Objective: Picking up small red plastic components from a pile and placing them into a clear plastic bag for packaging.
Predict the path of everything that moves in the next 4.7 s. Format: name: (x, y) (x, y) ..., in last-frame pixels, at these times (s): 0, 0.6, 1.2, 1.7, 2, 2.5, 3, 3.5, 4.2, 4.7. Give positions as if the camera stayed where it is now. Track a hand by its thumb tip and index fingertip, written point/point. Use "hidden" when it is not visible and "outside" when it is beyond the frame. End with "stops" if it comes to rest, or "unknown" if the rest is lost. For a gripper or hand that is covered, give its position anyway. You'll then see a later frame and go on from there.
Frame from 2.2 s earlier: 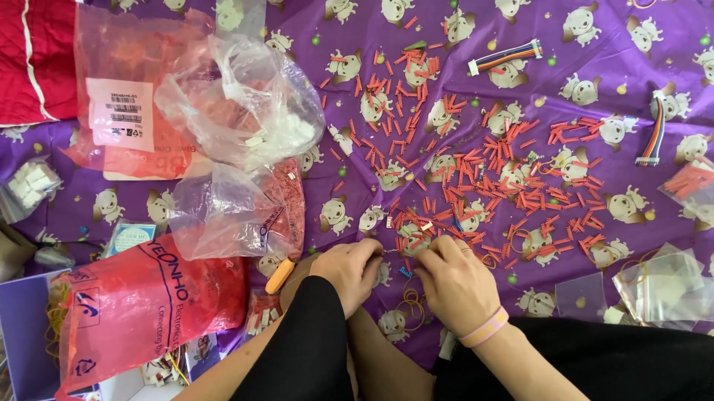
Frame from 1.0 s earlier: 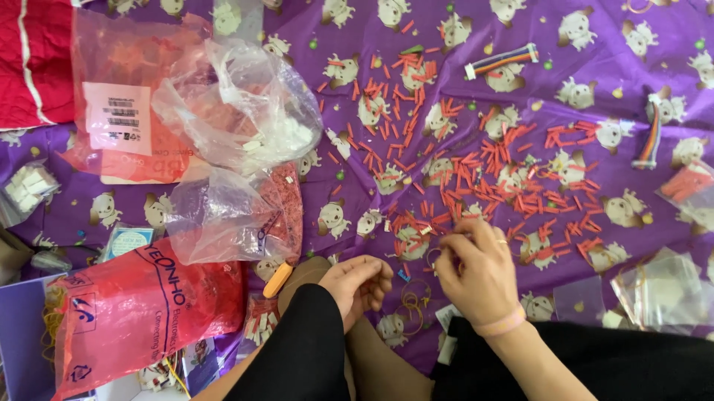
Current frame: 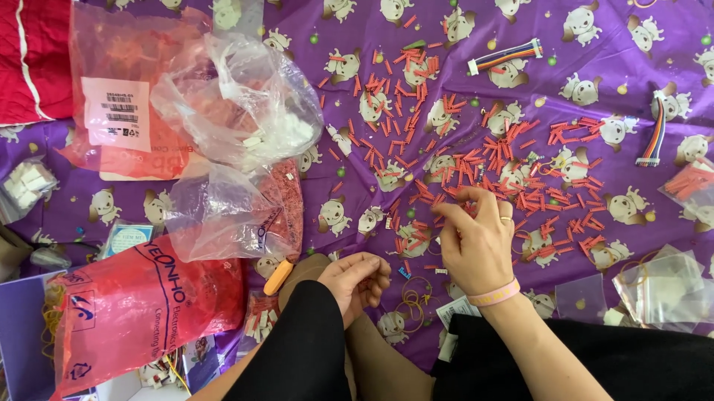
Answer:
left hand: (375, 261)/(388, 269) (373, 262)/(386, 269) (383, 274)/(393, 286) (377, 273)/(387, 282) (373, 268)/(384, 278) (370, 268)/(382, 278) (370, 270)/(381, 279) (368, 268)/(380, 276) (385, 263)/(405, 276) (385, 265)/(403, 275)
right hand: (452, 223)/(434, 212) (466, 226)/(449, 213) (571, 285)/(547, 267) (569, 284)/(561, 256) (576, 275)/(578, 238) (583, 262)/(582, 224) (555, 245)/(547, 205) (556, 206)/(556, 196) (454, 262)/(455, 247) (486, 244)/(484, 229)

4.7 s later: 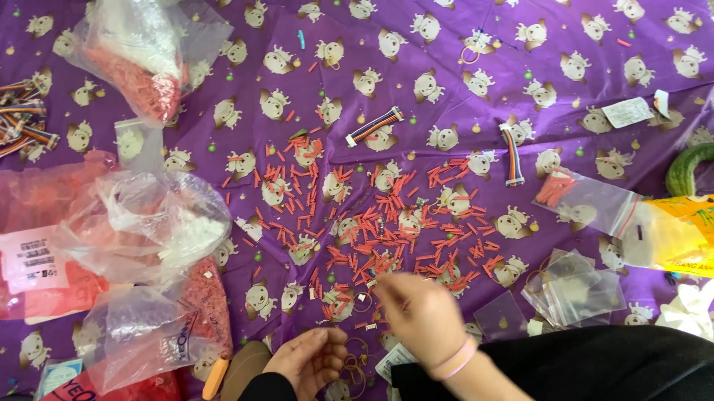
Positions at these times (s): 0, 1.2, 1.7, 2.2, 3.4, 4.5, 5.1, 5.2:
right hand: (386, 295)/(380, 282) (469, 222)/(477, 224) (466, 222)/(469, 219) (362, 315)/(360, 307) (399, 218)/(401, 212) (394, 214)/(395, 209) (325, 337)/(323, 337) (354, 294)/(343, 285)

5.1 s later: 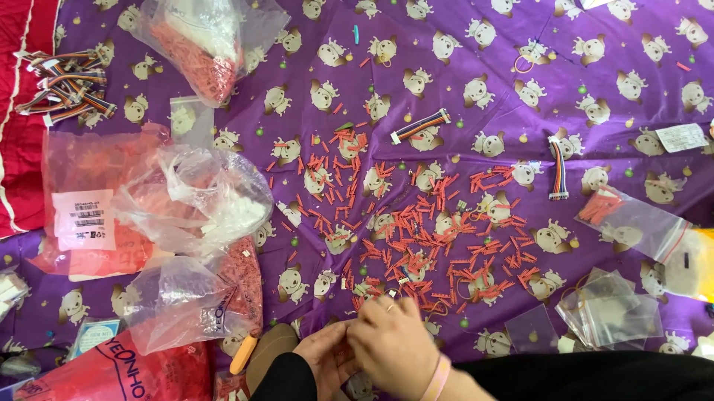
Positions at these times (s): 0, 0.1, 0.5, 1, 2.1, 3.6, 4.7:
left hand: (339, 326)/(362, 325) (341, 329)/(362, 327) (342, 334)/(362, 334) (334, 324)/(363, 331) (336, 335)/(356, 336) (335, 333)/(352, 339) (331, 334)/(349, 339)
right hand: (358, 335)/(356, 336) (389, 297)/(379, 286) (434, 199)/(426, 194) (388, 262)/(383, 261) (427, 306)/(414, 301) (483, 330)/(496, 284) (524, 310)/(519, 284)

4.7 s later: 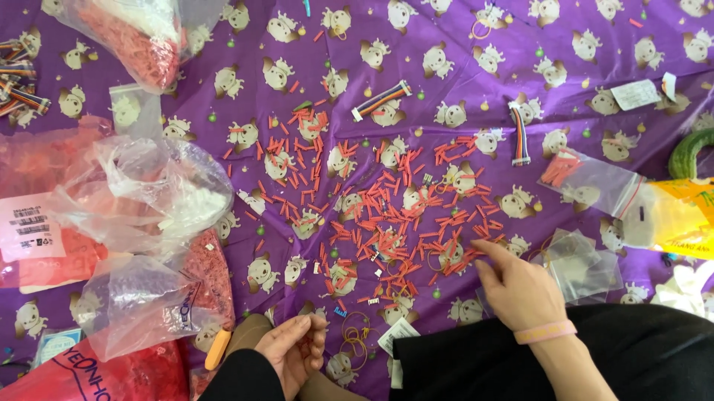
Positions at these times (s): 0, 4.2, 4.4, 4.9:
clear plastic bag of small red components: (160, 300) (160, 300) (160, 300) (124, 323)
left hand: (304, 319)/(323, 321) (100, 320)/(126, 280) (128, 330)/(125, 317) (94, 348)/(94, 332)
right hand: (486, 269)/(480, 244) (322, 387)/(319, 390) outside (321, 388)/(304, 373)

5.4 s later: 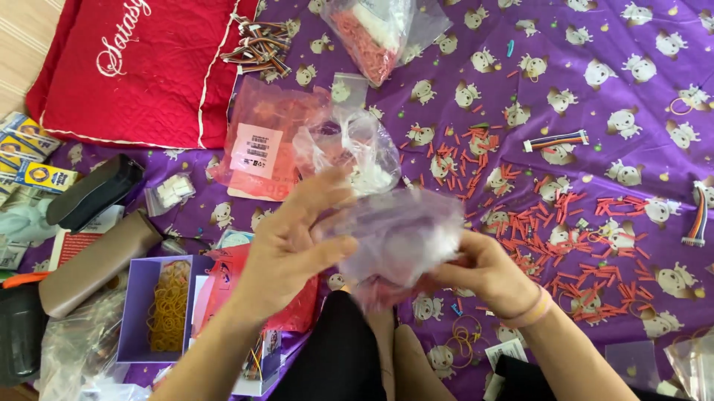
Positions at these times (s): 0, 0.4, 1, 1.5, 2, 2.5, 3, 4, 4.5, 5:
clear plastic bag of small red components: (393, 245) (402, 242) (408, 269) (422, 320) (400, 301) (421, 313) (425, 320) (428, 327) (431, 334) (435, 346)
left hand: (349, 252)/(342, 178) (368, 252)/(379, 237) (381, 284)/(396, 260) (384, 338)/(416, 294) (377, 310)/(414, 298) (382, 330)/(412, 301) (386, 333)/(407, 311) (388, 303)/(406, 311) (380, 317)/(354, 344) (374, 329)/(402, 323)
right hand: (432, 278)/(422, 256) (446, 266)/(435, 237) (454, 282)/(443, 282) (455, 283)/(438, 266) (441, 330)/(429, 295) (466, 339)/(429, 284) (460, 326)/(436, 312) (474, 380)/(454, 278) (471, 376)/(537, 244) (468, 383)/(602, 277)

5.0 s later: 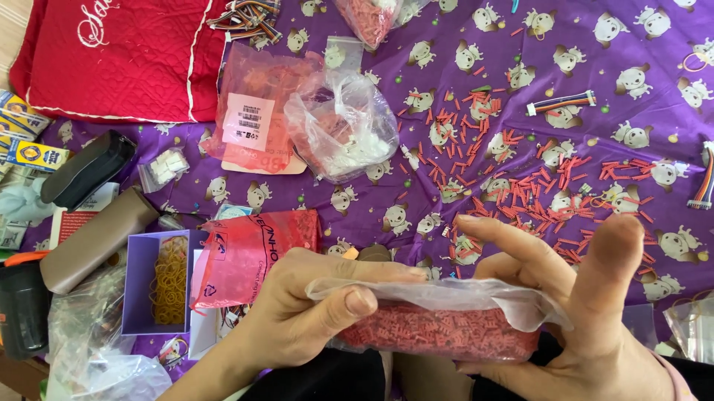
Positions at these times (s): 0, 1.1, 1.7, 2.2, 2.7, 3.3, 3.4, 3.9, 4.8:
clear plastic bag of small red components: (437, 319) (431, 282) (438, 290) (442, 296) (433, 326) (449, 306) (452, 303) (439, 301) (439, 304)
left hand: (371, 302)/(402, 295) (345, 256)/(389, 238) (351, 278)/(390, 263) (356, 287)/(398, 278) (362, 323)/(412, 296) (390, 316)/(421, 285) (393, 303)/(416, 294) (394, 299)/(426, 293) (397, 332)/(423, 286)
right hand: (472, 356)/(629, 237) (487, 356)/(543, 195) (488, 343)/(528, 202) (479, 360)/(501, 213) (474, 346)/(455, 308) (500, 307)/(463, 284) (489, 290)/(456, 280) (473, 339)/(439, 288) (476, 308)/(436, 281)

